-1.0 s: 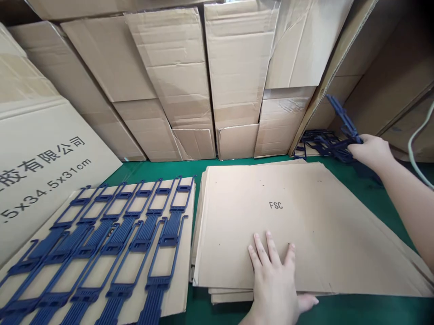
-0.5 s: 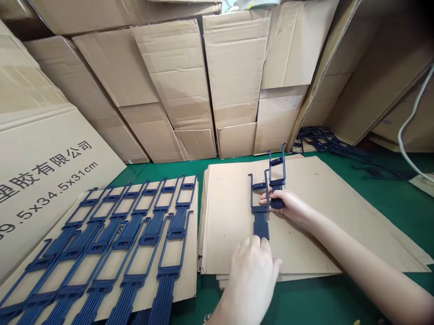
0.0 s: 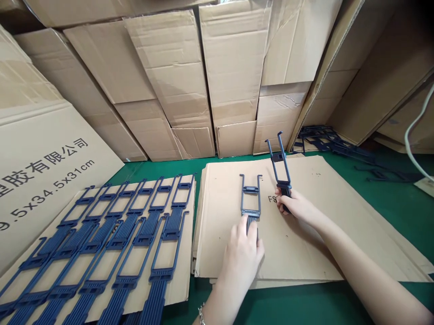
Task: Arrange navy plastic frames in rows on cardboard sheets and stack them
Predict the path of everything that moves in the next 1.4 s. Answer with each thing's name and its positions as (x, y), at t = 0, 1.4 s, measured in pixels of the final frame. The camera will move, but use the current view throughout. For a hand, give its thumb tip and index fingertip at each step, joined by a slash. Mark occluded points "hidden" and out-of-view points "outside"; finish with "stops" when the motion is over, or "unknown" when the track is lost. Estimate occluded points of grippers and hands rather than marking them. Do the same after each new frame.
navy plastic frame: (250, 202) (219, 186)
navy plastic frame: (281, 172) (265, 190)
left hand: (254, 239)/(258, 224) (230, 214)/(227, 199)
right hand: (280, 201)/(276, 194) (269, 196)/(280, 209)

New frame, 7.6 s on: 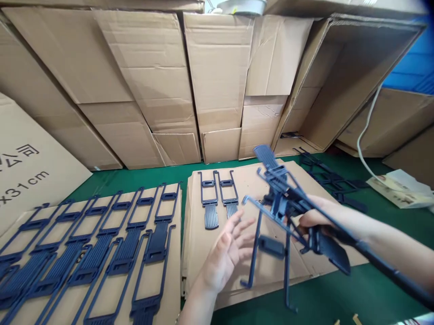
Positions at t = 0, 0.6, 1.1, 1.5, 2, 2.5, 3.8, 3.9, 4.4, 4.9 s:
bunch of navy plastic frames: (288, 217) (235, 237) (232, 232) (227, 231) (209, 229) (192, 230) (237, 242) (241, 243) (247, 258) (239, 249)
navy plastic frame: hidden hidden hidden (268, 229) (276, 208) (264, 202) (249, 198) stops
navy plastic frame: hidden hidden hidden hidden hidden hidden hidden hidden (270, 243) (296, 254)
left hand: (228, 231)/(245, 213) (233, 229)/(238, 221) (244, 235)/(237, 221) (236, 229)/(234, 220) (220, 225)/(214, 211) (210, 224)/(202, 210) unknown
right hand: (296, 223)/(283, 215) (242, 237)/(227, 206) (247, 236)/(241, 212) (253, 207)/(256, 210) (281, 202)/(283, 195) (263, 220)/(260, 201) (264, 197)/(255, 187) (264, 195)/(254, 188) (283, 201)/(251, 213) (291, 197)/(288, 206)

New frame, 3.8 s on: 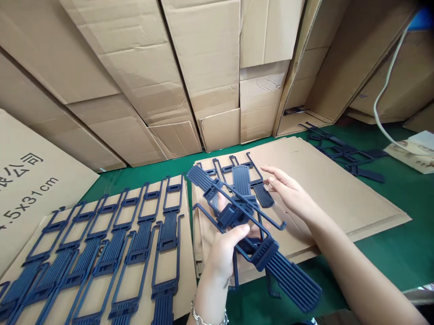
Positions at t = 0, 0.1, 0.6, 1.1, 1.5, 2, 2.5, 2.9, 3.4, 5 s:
bunch of navy plastic frames: (244, 225) (248, 225) (255, 239) (247, 231) (240, 225) (237, 220) (231, 220) (234, 221) (251, 242) hidden
navy plastic frame: hidden hidden (279, 221) (308, 230) (320, 151) (281, 164) (281, 167) (274, 171) (265, 162) (265, 162)
right hand: (269, 177)/(259, 168) (268, 175)/(258, 169) (291, 177)/(256, 194) (299, 172)/(295, 183) (361, 152)/(348, 145) (290, 185)/(285, 185) (293, 183)/(293, 176) (291, 191)/(287, 190) (272, 177)/(264, 176) (317, 184)/(325, 164)

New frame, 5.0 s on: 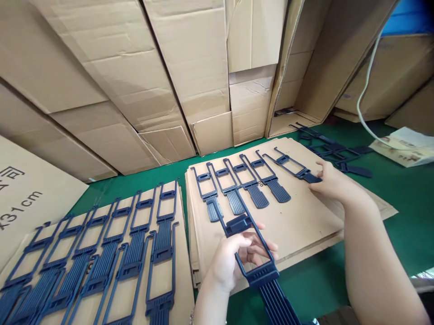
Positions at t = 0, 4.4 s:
navy plastic frame: (296, 169) (285, 167)
navy plastic frame: (256, 257) (298, 159)
right hand: (309, 184)/(316, 163) (289, 171)/(289, 158)

